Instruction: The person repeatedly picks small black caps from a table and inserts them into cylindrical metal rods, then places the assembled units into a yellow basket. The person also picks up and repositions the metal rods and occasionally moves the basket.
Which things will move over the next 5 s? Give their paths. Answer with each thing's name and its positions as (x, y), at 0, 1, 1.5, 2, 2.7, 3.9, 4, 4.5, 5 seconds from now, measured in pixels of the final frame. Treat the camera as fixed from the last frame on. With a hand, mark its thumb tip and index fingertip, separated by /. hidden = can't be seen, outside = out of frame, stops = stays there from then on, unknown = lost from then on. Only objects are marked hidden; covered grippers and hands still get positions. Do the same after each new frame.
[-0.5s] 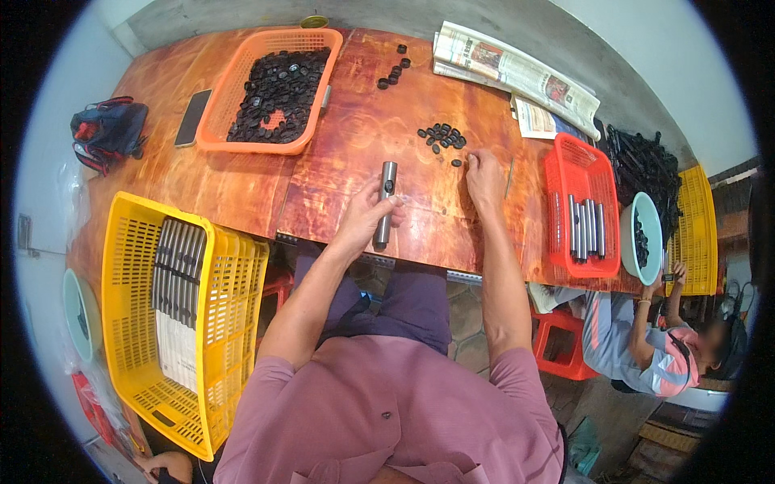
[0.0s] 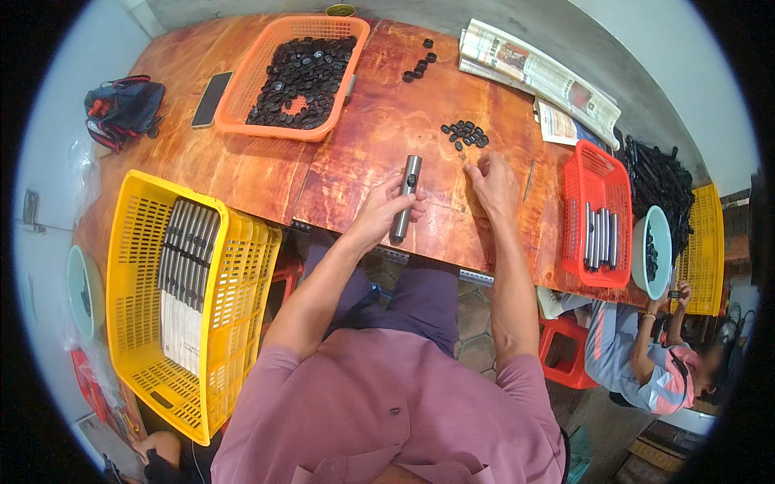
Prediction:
cylindrical metal rod: (406, 200) (408, 199) (404, 210) (411, 248) (426, 211) (436, 199) (436, 200) (434, 201) (432, 206)
small black oval cap: (466, 168) (417, 183) hidden hidden hidden hidden hidden hidden hidden
left hand: (413, 194)/(417, 180) (415, 201)/(420, 170) (409, 193)/(420, 193) (427, 217)/(434, 237) (435, 216)/(433, 208) (432, 211)/(437, 192) (432, 211)/(437, 192) (432, 210)/(437, 189) (432, 215)/(435, 196)
right hand: (474, 168)/(481, 163) (420, 192)/(422, 178) (427, 196)/(427, 182) (432, 205)/(429, 207) (454, 193)/(449, 186) (459, 205)/(459, 195) (459, 206)/(459, 196) (452, 162)/(456, 164) (454, 169)/(460, 168)

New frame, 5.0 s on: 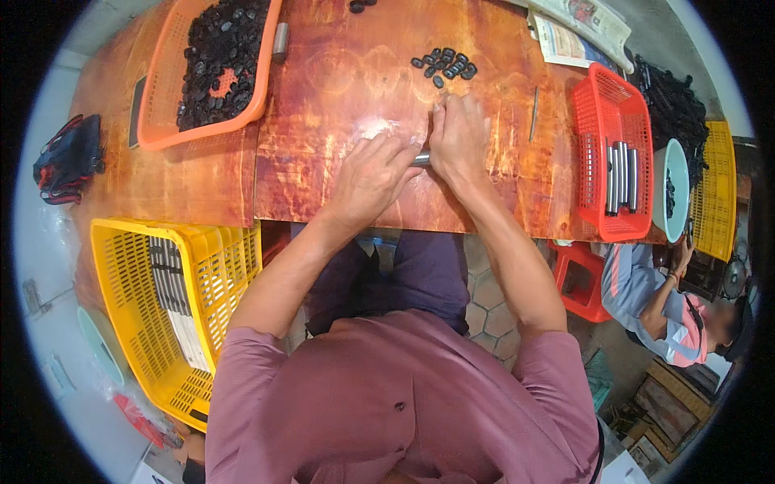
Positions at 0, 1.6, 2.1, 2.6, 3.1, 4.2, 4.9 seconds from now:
cylindrical metal rod: (417, 160) (211, 290) (222, 283) (218, 284) (217, 284) (221, 281) (194, 317)
left hand: (418, 172)/(417, 149) (212, 300)/(201, 304) (226, 300)/(217, 301) (222, 298)/(214, 298) (222, 297)/(209, 290) (227, 297)/(211, 292) (147, 268)/(146, 267)
right hand: (437, 107)/(444, 105) (473, 81)/(480, 88) (468, 82)/(477, 93) (467, 83)/(477, 95) (465, 84)/(476, 99) (462, 85)/(472, 96) (439, 106)/(437, 95)

